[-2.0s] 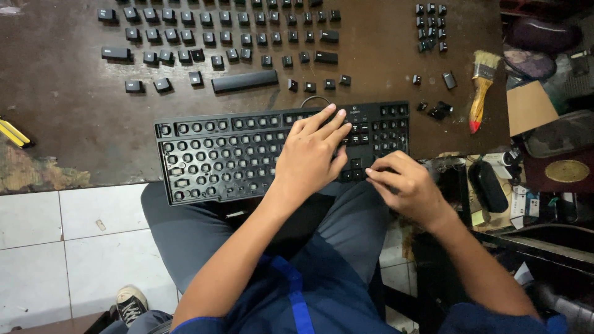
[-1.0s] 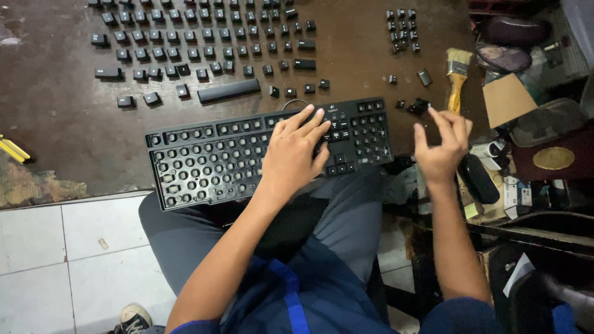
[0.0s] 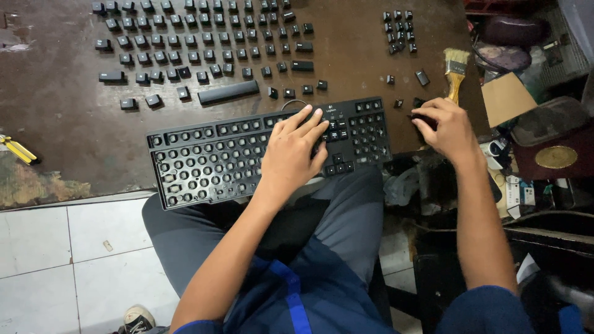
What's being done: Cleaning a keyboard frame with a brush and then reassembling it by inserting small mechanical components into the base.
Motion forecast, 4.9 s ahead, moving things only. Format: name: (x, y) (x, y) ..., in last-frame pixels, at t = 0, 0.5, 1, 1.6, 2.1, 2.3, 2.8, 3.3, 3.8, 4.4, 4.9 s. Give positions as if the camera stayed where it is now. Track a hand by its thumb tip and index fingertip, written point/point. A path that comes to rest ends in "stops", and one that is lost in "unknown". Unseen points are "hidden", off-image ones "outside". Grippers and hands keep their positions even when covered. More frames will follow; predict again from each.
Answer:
wide black zero keycap: (414, 117) (413, 128) (407, 147) (400, 150) (364, 161) stops
right hand: (415, 121)/(414, 113) (419, 132)/(414, 126) (413, 152)/(407, 141) (407, 159)/(403, 147) (371, 164)/(365, 159) (373, 164)/(367, 160) (368, 169)/(364, 158) (368, 165)/(365, 158) (371, 164)/(365, 160) stops

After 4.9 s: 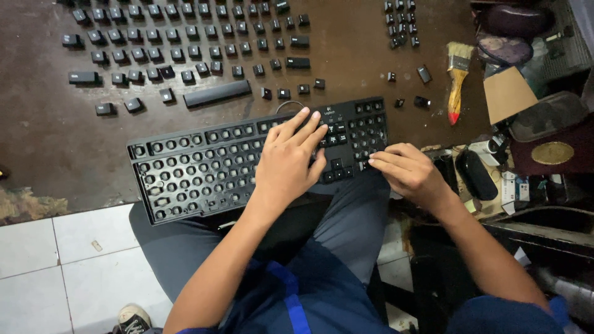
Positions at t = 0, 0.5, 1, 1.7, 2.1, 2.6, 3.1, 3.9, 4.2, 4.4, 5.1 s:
wide black zero keycap: (367, 164) (365, 166) (412, 115) stops
long black keycap: (424, 74) (424, 74) (424, 74) (424, 74) (424, 74) (424, 74) (424, 74) (441, 98) (437, 87) (423, 86) (422, 96)
right hand: (376, 166)/(368, 163) (364, 170)/(361, 165) (414, 120)/(417, 117) (423, 107)/(423, 98) (426, 107)/(429, 95) (428, 109)/(428, 107) (442, 117)/(436, 101) (443, 104)/(442, 105) (433, 91)/(439, 81) (428, 85)/(426, 80) (427, 123)/(431, 110)

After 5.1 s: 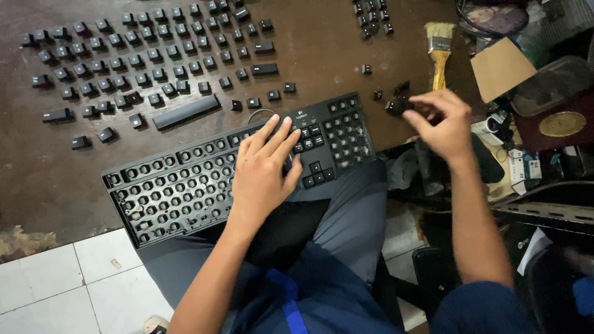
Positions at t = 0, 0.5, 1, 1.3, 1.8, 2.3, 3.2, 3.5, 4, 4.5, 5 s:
wide black zero keycap: (393, 108) (389, 106) (380, 130) (344, 168) stops
left hand: (295, 156)/(299, 133) (295, 157)/(299, 133) (295, 157)/(297, 133) (294, 158)/(296, 134) (294, 157)/(296, 134) (295, 156)/(297, 133) (295, 159)/(298, 133) (291, 157)/(290, 123) (282, 156)/(282, 115) (286, 157)/(289, 122) (288, 158)/(293, 133)
right hand: (408, 113)/(411, 100) (396, 108)/(394, 100) (381, 135)/(381, 124) (348, 170)/(343, 168) (350, 172)/(343, 167) (345, 165)/(343, 164) (341, 170)/(336, 167) (381, 112)/(384, 95) (378, 97)/(377, 87) (378, 99)/(377, 89) (377, 100)/(375, 91)

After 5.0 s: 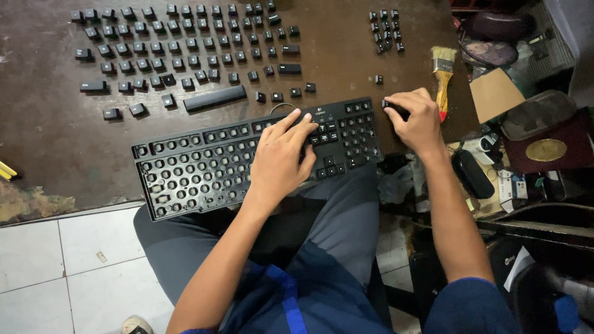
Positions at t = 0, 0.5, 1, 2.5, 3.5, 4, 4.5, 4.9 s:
black keyboard frame: (258, 158) (259, 157) (258, 158) (263, 156) (262, 154) (261, 153) (268, 149) (268, 148)
small black Num Lock keycap: (385, 104) (384, 105) (369, 103) (350, 112) stops
left hand: (308, 148)/(315, 125) (308, 148)/(315, 123) (305, 147)/(312, 109) (310, 149)/(317, 129) stops
right hand: (387, 109)/(386, 100) (387, 110)/(385, 99) (371, 109)/(369, 101) (353, 113)/(350, 112) (352, 112)/(349, 113) (356, 119)/(352, 116) (387, 19)/(385, 7) (385, 23)/(382, 7)

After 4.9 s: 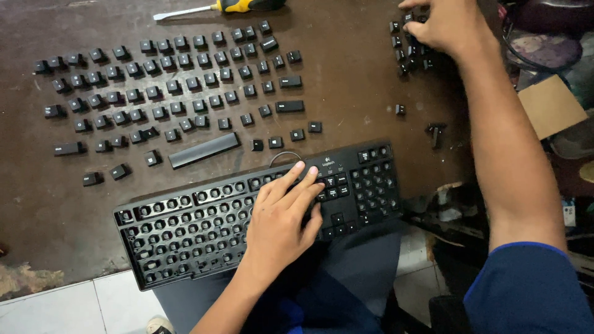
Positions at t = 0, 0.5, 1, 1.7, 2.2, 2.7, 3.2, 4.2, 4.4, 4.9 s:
black keyboard frame: (262, 213) (259, 212) (256, 213) (261, 221) (260, 220) (259, 220) stops
small black keycap: (420, 18) (419, 19) (408, 24) (376, 154) (375, 152) (376, 152) (376, 156) (375, 152) stops
left hand: (315, 204)/(321, 187) (315, 203)/(321, 187) (314, 203)/(321, 180) (308, 211)/(319, 173) (312, 211)/(323, 184) (313, 210)/(323, 182) (305, 205)/(307, 161) (309, 208)/(313, 164) stops
right hand: (408, 27)/(404, 6) (414, 23)/(446, 6) (409, 31)/(407, 21) (377, 158)/(374, 156) (375, 153)/(373, 153) (375, 154)/(373, 153) (376, 160)/(372, 158) (379, 154)/(373, 154) stops

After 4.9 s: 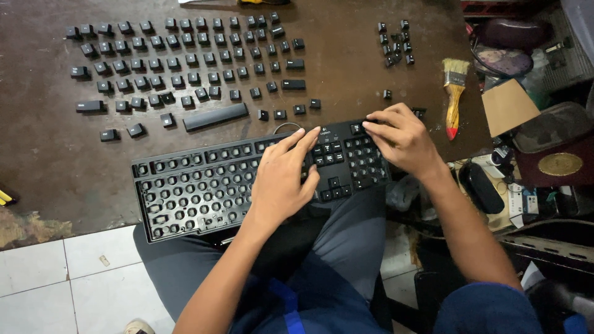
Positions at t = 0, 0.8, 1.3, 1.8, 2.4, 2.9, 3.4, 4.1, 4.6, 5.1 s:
left hand: (311, 169)/(317, 128) (287, 157)/(282, 109) (293, 153)/(292, 114) (302, 158)/(306, 123) (302, 160)/(311, 131) (272, 148)/(283, 132) (276, 147)/(285, 135) (294, 154)/(299, 142) stops

